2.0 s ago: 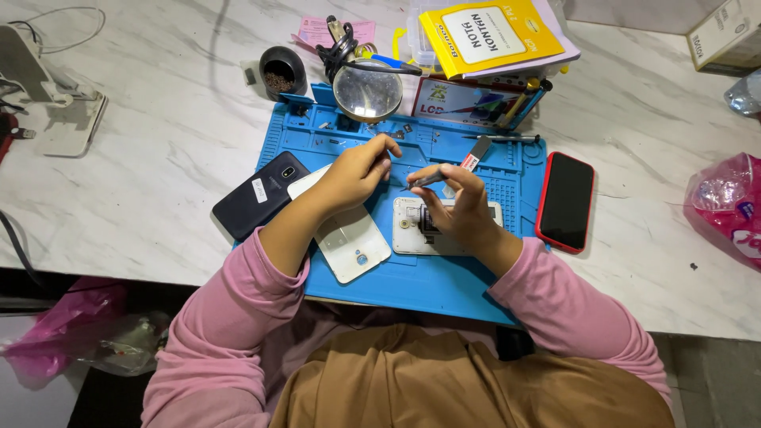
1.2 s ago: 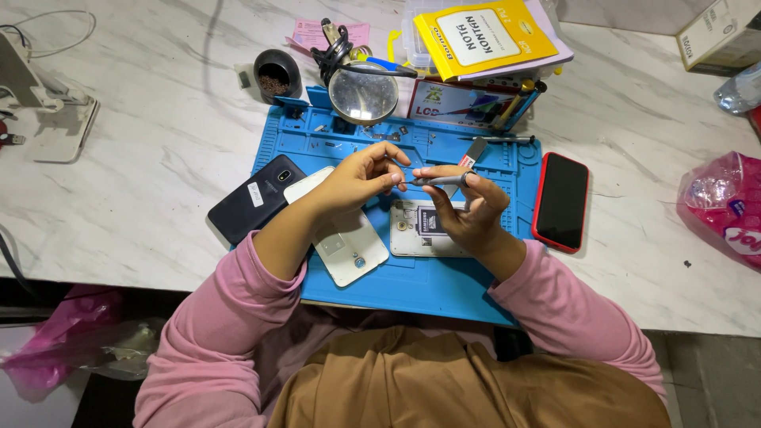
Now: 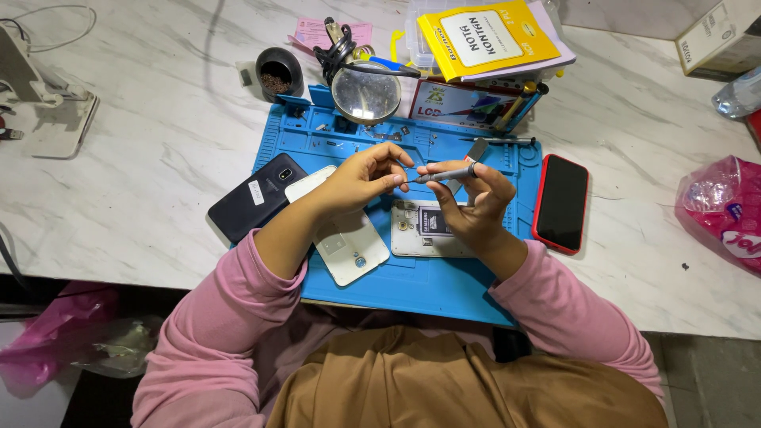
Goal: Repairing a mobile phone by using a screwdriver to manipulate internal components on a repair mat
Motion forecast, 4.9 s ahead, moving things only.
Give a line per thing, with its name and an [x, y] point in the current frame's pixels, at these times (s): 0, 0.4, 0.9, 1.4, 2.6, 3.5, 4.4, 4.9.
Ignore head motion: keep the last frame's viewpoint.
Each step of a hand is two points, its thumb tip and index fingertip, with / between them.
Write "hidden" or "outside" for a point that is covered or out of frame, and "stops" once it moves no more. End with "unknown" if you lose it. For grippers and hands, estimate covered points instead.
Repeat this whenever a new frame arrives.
gray precision screwdriver: [445, 175] [447, 171] [436, 173] [428, 187] [455, 171] [445, 176] [442, 182] [440, 183]
left hand: [403, 177]/[414, 164] [404, 179]/[414, 166] [393, 161]/[400, 153] [393, 163]/[400, 156] [392, 165]/[401, 159] [391, 162]/[399, 158] [388, 184]/[394, 182] [388, 184]/[390, 181]
right hand: [430, 187]/[477, 166] [429, 184]/[479, 154] [423, 186]/[452, 154] [417, 200]/[434, 167] [447, 180]/[465, 145] [440, 181]/[448, 152] [440, 182]/[443, 166] [434, 189]/[440, 173]

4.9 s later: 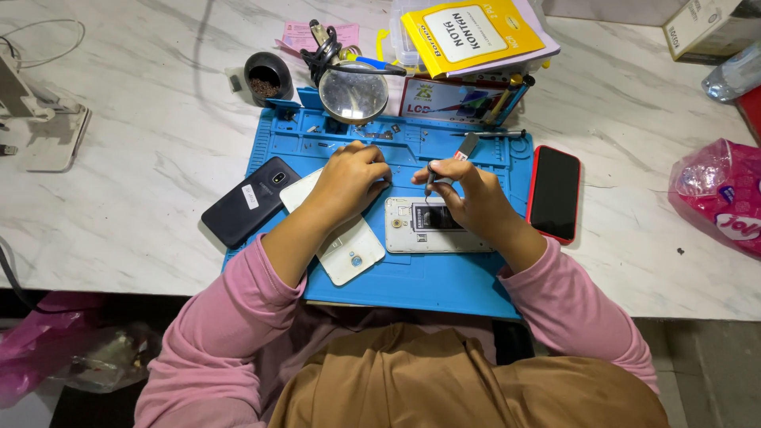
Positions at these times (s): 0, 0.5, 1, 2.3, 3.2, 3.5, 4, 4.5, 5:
gray precision screwdriver: [430, 180] [436, 179] [438, 177] [429, 180] [439, 171] [432, 175] [426, 180] [429, 181] [452, 179]
left hand: [381, 183]/[383, 180] [385, 178]/[384, 174] [383, 168]/[380, 168] [384, 170]/[388, 166] [377, 170]/[389, 162] [379, 174]/[390, 167] [379, 178]/[384, 174] [381, 175]/[388, 170] [396, 181]/[404, 169]
right hand: [425, 186]/[430, 170] [427, 184]/[436, 167] [430, 181]/[442, 163] [428, 183]/[430, 165] [432, 182]/[444, 146] [425, 184]/[435, 157] [425, 188]/[422, 163] [429, 188]/[428, 161] [439, 189]/[487, 162]

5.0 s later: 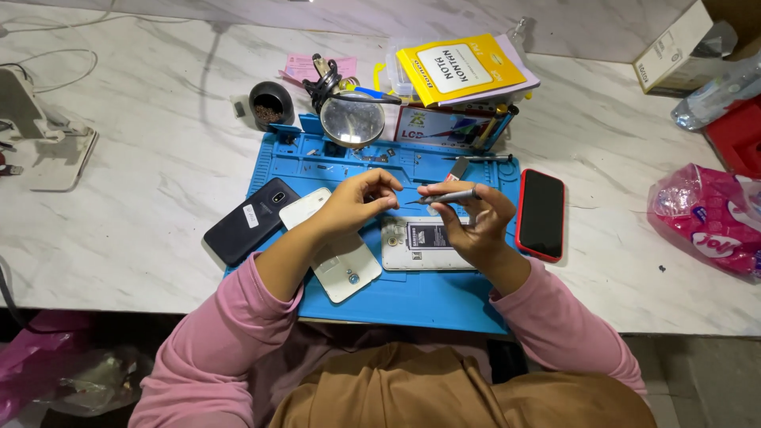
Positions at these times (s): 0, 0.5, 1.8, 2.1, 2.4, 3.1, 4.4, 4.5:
gray precision screwdriver: [446, 197] [440, 205] [469, 188] stops
left hand: [393, 201]/[400, 189] [401, 209]/[404, 194] [385, 177]/[385, 183] [384, 176]/[386, 183] [383, 177]/[385, 183] [357, 202]/[367, 203] outside outside
right hand: [434, 207]/[478, 181] [430, 214]/[469, 192] [462, 197]/[478, 163] [459, 198]/[471, 164] [460, 199]/[471, 164] [458, 202]/[470, 163] [456, 205]/[468, 171] [458, 205]/[470, 172]

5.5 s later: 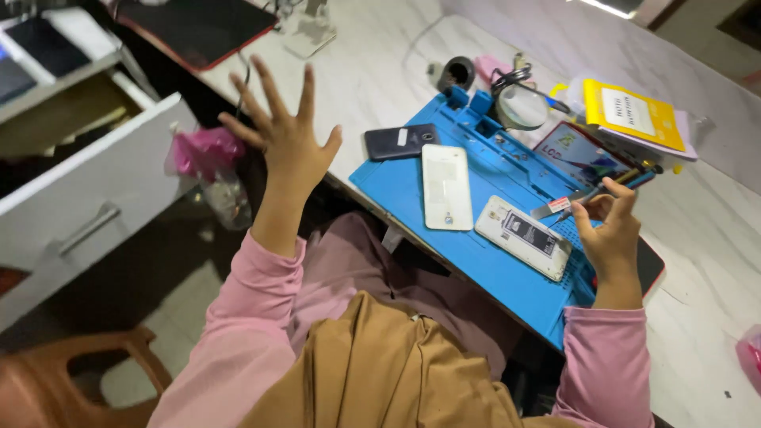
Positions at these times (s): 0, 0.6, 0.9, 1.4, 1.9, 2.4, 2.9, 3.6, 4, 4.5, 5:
gray precision screwdriver: [586, 199] [570, 202] [569, 200] [572, 197] [563, 200] [558, 192] [560, 196] [557, 190] [558, 192] stops
opened white phone with exposed battery: [523, 238] [523, 238] [523, 238] [522, 232] [518, 227] [507, 216] stops
left hand: [345, 126]/[313, 59] [522, 155]/[561, 142] [550, 140]/[589, 133] [513, 234]/[531, 202] [490, 237]/[528, 207] [512, 201]/[526, 179] [501, 172]/[503, 174] [498, 181]/[499, 181] stops
right hand: [576, 207]/[604, 184] [575, 199]/[593, 188] [576, 197]/[593, 184] [574, 196]/[590, 185] [563, 199]/[572, 187] [554, 194]/[569, 180] [552, 196]/[575, 184] [554, 196]/[577, 179] [555, 197]/[580, 180] [555, 196]/[583, 179] [555, 199]/[587, 182]

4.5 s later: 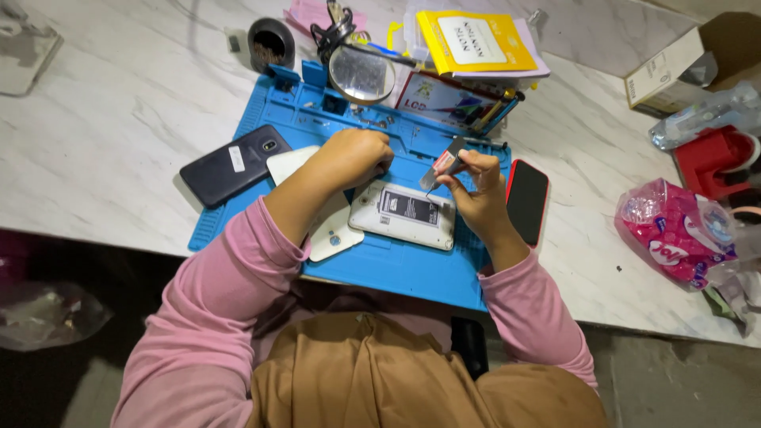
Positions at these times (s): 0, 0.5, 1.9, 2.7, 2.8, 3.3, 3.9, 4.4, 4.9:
gray precision screwdriver: [445, 174] [449, 172] [445, 170] [477, 162] [475, 163] [478, 168] [480, 165] [479, 164] [473, 164]
left hand: [378, 166]/[380, 165] [380, 167]/[380, 167] [391, 162]/[407, 156] [413, 184]/[421, 177] [415, 188]/[423, 179] [421, 165]/[433, 159] [423, 166]/[436, 157] [423, 170]/[436, 159] [422, 173]/[433, 159]
right hand: [442, 174]/[463, 150] [443, 176]/[467, 151] [438, 177]/[458, 148] [468, 167]/[520, 145] [463, 169]/[513, 147] [467, 177]/[518, 158] [468, 170]/[516, 156] [470, 169]/[515, 154] [461, 171]/[504, 151]

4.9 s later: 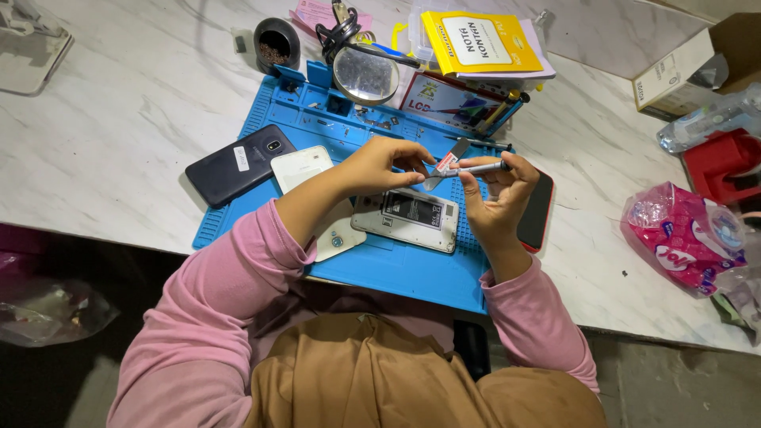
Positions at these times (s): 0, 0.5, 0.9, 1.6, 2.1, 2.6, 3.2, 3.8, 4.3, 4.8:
gray precision screwdriver: [473, 169] [466, 175] [454, 180] [480, 179] [484, 182] [481, 181] [479, 182] [474, 177] [469, 180] [469, 182]
left hand: [423, 177]/[434, 164] [410, 153]/[417, 143] [406, 207]/[405, 202] [428, 191]/[423, 190] [431, 192]/[426, 193] [430, 190]/[425, 194] [431, 186]/[426, 190] [442, 181]/[441, 175] [479, 412]/[460, 398] [468, 412]/[455, 411]
right hand: [462, 176]/[503, 155] [458, 175]/[491, 152] [447, 182]/[477, 156] [471, 181]/[518, 166] [473, 186]/[522, 173] [473, 187]/[519, 174] [471, 188]/[515, 173] [463, 184]/[497, 166] [459, 186]/[491, 172] [459, 187]/[492, 172]

